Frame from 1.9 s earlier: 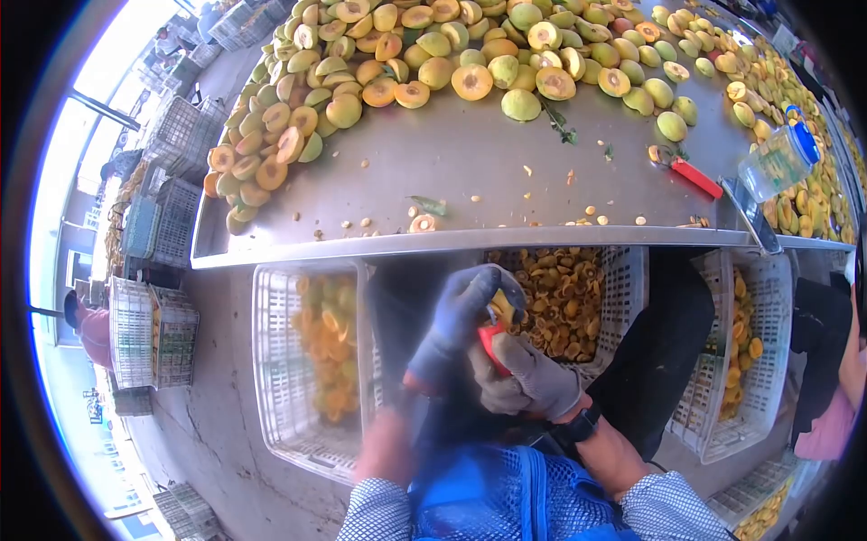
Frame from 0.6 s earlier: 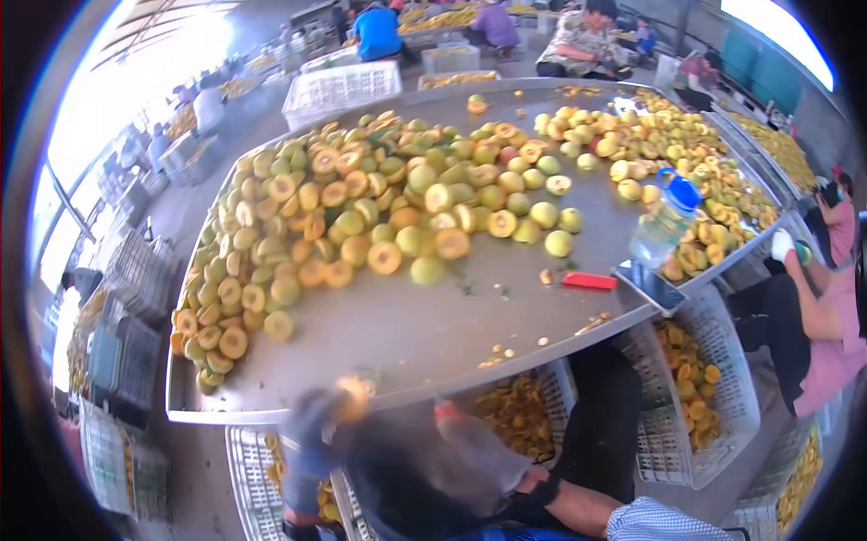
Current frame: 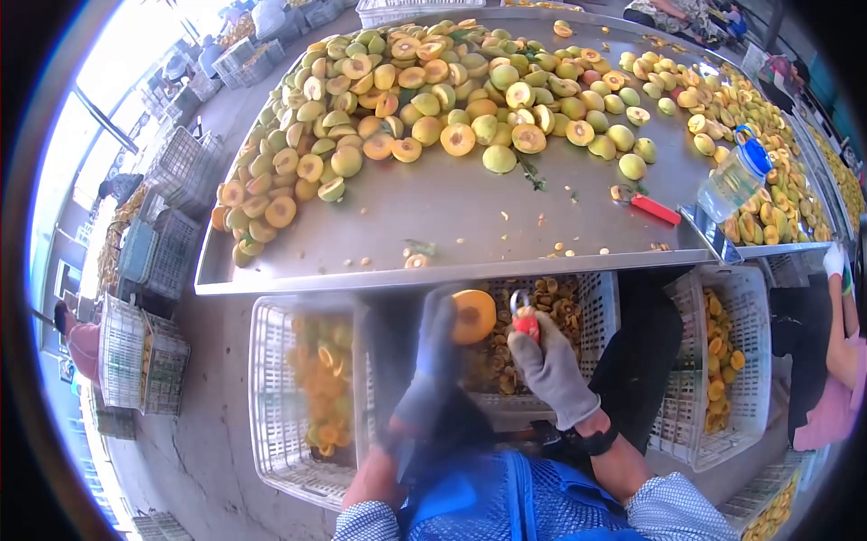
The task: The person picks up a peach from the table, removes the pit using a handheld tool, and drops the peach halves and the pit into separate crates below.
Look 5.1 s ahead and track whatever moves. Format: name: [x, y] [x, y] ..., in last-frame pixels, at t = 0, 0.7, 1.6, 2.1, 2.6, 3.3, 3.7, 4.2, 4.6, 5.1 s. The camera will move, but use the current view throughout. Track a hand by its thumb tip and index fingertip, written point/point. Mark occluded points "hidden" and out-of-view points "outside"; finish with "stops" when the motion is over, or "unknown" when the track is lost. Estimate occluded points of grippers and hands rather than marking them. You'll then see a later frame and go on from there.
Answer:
red-handled pitting tool: [526, 322] [499, 338] [496, 338] [499, 345] [506, 348] [518, 331] [523, 342] [508, 353] stops
yellow peach half: [471, 316] [488, 309] [494, 308] [508, 322] [508, 313] [496, 317] [482, 314] [496, 328] [494, 329] [502, 325]
left hand: [446, 299]/[463, 291] [476, 300]/[481, 292] [479, 305]/[480, 304] [483, 310]/[490, 313] [494, 311]/[496, 303] [480, 312]/[490, 297] [469, 315]/[471, 298] [484, 314]/[486, 305] [481, 313]/[485, 311] [492, 309]/[496, 306]
right hand: [511, 334]/[516, 326] [484, 349]/[488, 347] [479, 350]/[474, 357] [485, 358]/[475, 353] [489, 360]/[486, 359] [498, 338]/[496, 342] [513, 351]/[517, 344] [498, 363]/[501, 359] [497, 361]/[498, 364] [491, 359]/[489, 359]

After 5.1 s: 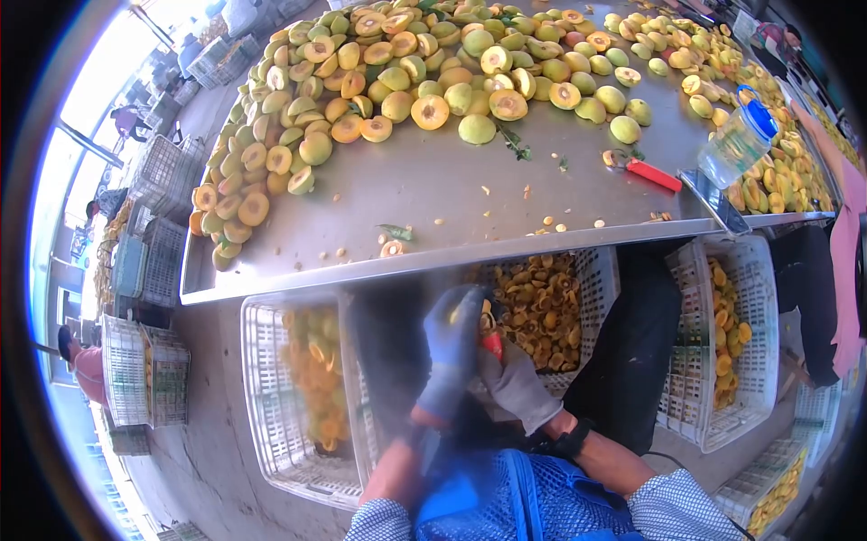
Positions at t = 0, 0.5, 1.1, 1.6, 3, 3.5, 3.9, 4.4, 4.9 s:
red-handled pitting tool: [492, 341] [497, 335] [493, 327] [492, 339] [475, 364] [518, 329] [518, 333] [499, 283] [503, 304]
yellow peach half: [377, 128] [377, 128] [377, 128] [377, 128] [377, 128] [377, 128] [376, 124] [429, 217] [479, 279]
left hand: [476, 295]/[481, 291] [474, 292]/[480, 286] [461, 292]/[473, 290] [467, 295]/[478, 290] [477, 303]/[505, 315] [318, 310]/[306, 301] [384, 124]/[365, 113] [435, 215]/[418, 184] [459, 252]/[471, 245]
right hand: [479, 351]/[478, 350] [483, 345]/[480, 350] [501, 336]/[481, 367] [483, 346]/[477, 362] [485, 357]/[480, 394] [518, 338]/[511, 361] [509, 347]/[514, 361] [487, 297]/[486, 291] [496, 314]/[501, 304]

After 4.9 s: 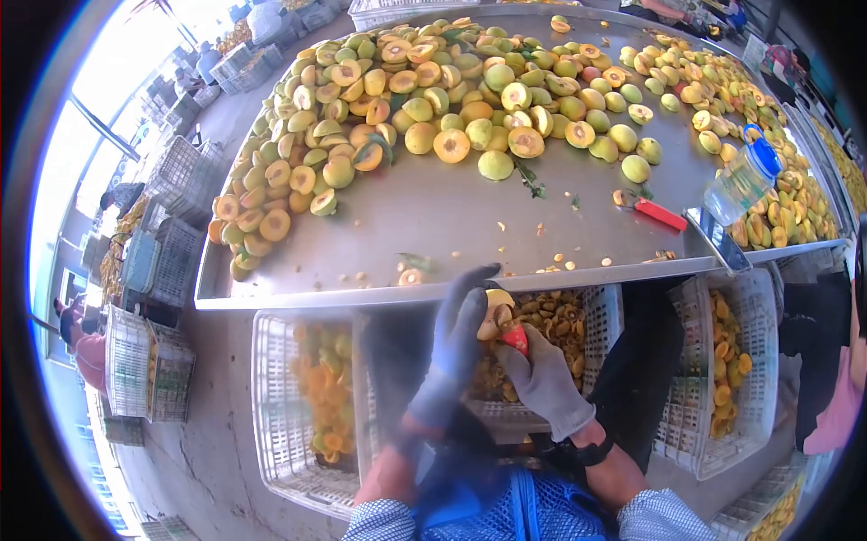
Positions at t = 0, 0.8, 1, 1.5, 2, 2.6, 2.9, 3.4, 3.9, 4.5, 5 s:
red-handled pitting tool: [513, 335] [501, 361] [506, 369] [514, 385] [532, 358] [538, 346] [504, 309] [505, 331] [503, 347] [505, 347] [509, 353]
yellow peach half: [493, 312] [505, 336] [516, 340] [520, 355] hidden hidden hidden hidden hidden hidden hidden
yellow peach half: [452, 145] [452, 145] [452, 145] [452, 145] [452, 145] [453, 182] [472, 284] [499, 305] [498, 318] [505, 320] [495, 320]
left hand: [477, 288]/[487, 280] [509, 312]/[520, 322] [509, 312]/[525, 323] [494, 319]/[532, 345] [389, 263]/[381, 248] [461, 184]/[441, 161] [459, 267]/[472, 260] [482, 285]/[496, 290] [481, 300]/[489, 284] [489, 293]/[502, 297] [521, 316]/[521, 311]
right hand: [507, 345]/[511, 335] [502, 364]/[491, 396] [517, 364]/[506, 406] [529, 389]/[518, 424] [534, 363]/[523, 385] [532, 353]/[527, 370] [497, 322]/[499, 315] [496, 344]/[496, 334] [492, 359]/[493, 349] [495, 355]/[491, 361] [492, 375]/[490, 386]

